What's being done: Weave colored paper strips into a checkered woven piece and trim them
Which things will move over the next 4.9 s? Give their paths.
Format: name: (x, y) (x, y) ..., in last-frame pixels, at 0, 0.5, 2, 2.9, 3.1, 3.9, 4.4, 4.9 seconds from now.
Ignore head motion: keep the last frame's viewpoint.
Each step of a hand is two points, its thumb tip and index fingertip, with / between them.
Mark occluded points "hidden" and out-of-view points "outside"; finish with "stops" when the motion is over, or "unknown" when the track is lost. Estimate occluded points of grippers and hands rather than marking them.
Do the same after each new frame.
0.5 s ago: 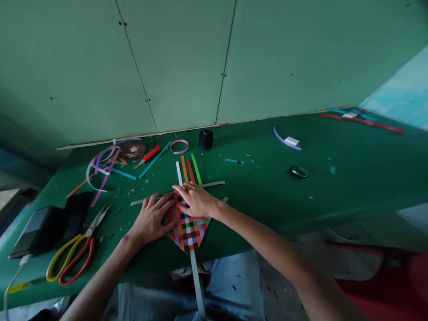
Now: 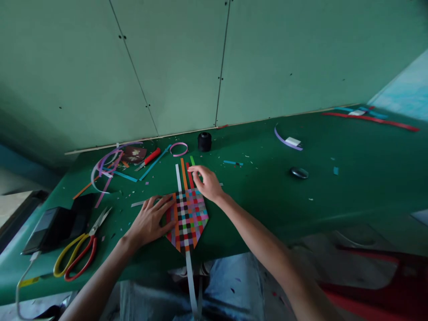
left hand: (174, 219)/(177, 198) (175, 218)/(180, 200) (177, 204)/(177, 204) (181, 206)/(180, 199) stops
right hand: (192, 174)/(187, 171) (190, 179)/(186, 180) (183, 187)/(174, 187) (181, 201)/(177, 196) (180, 201)/(178, 198) (182, 202)/(174, 187) (182, 201)/(173, 183) (184, 201)/(183, 175)

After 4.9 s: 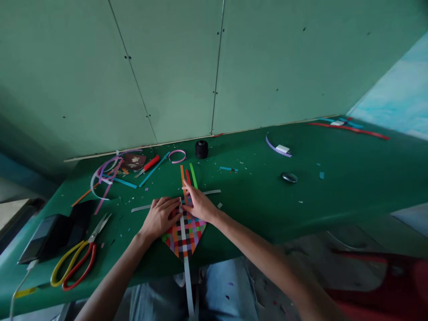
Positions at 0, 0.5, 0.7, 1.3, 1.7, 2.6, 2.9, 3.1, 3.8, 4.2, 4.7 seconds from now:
left hand: (181, 213)/(183, 202) (181, 213)/(182, 205) (180, 213)/(181, 205) (177, 213)/(178, 205) stops
right hand: (183, 206)/(181, 181) (183, 205)/(175, 189) (182, 207)/(174, 189) (181, 189)/(174, 183) (175, 184)/(172, 176) (172, 181)/(170, 176) (175, 191)/(170, 185) (178, 190)/(175, 196) (181, 203)/(177, 203) (181, 206)/(173, 202) (179, 209)/(175, 206)

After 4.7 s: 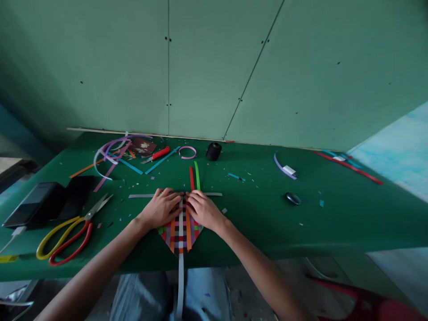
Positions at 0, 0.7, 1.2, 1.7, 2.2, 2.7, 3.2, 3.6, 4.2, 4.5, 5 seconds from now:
left hand: (182, 208)/(183, 204) (183, 208)/(182, 203) (185, 206)/(187, 199) (186, 205)/(194, 196) (189, 210)/(191, 201) (190, 207)/(195, 198) stops
right hand: (186, 205)/(182, 202) (185, 209)/(183, 201) (187, 210)/(183, 200) (187, 210)/(183, 201) (196, 202)/(192, 198) (188, 180)/(187, 174) (190, 180)/(186, 181) (199, 182)/(198, 170) (192, 200)/(191, 194) (195, 201)/(190, 200) (195, 203)/(191, 200)

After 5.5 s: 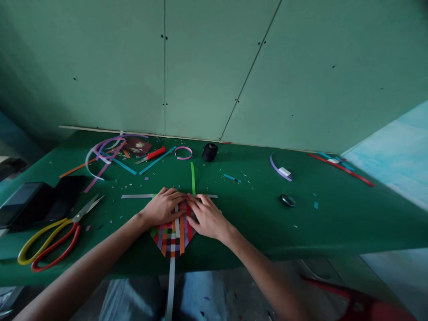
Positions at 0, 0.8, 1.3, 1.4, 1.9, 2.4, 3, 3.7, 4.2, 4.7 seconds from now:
right hand: (187, 215)/(185, 199) (185, 227)/(185, 196) (185, 227)/(188, 191) (185, 227)/(188, 191) (186, 228)/(191, 189) (191, 184)/(194, 169) (198, 196)/(192, 196) (196, 205)/(190, 198) (194, 215)/(192, 201) (194, 220)/(191, 199)

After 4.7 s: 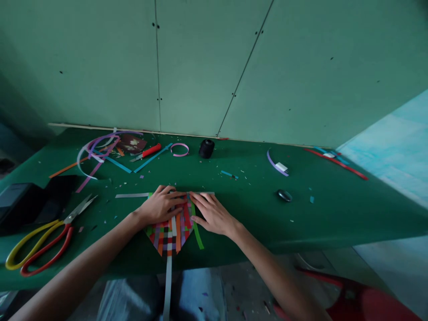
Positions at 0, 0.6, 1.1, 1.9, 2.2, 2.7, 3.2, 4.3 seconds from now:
left hand: (183, 208)/(189, 202) (182, 209)/(189, 202) (182, 209)/(189, 202) (182, 210)/(188, 203) (172, 194)/(180, 186) (150, 170)/(153, 175) (165, 191)/(165, 194) (155, 216)/(167, 199)
right hand: (190, 218)/(187, 197) (190, 218)/(186, 196) (191, 219)/(187, 196) (189, 226)/(188, 194) (189, 225)/(187, 195) (199, 181)/(192, 180) (179, 189)/(179, 188) (180, 209)/(174, 193)

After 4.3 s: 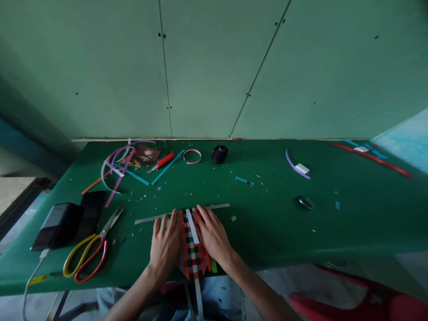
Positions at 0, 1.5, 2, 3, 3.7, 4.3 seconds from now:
left hand: (175, 230)/(184, 213) (178, 234)/(182, 215) (181, 224)/(182, 218) (181, 227)/(182, 211) (180, 227)/(183, 211) (193, 210)/(200, 212)
right hand: (197, 223)/(191, 208) (196, 224)/(187, 208) (189, 221)/(182, 216) (190, 222)/(183, 217) (192, 221)/(185, 213) (201, 212)/(194, 210)

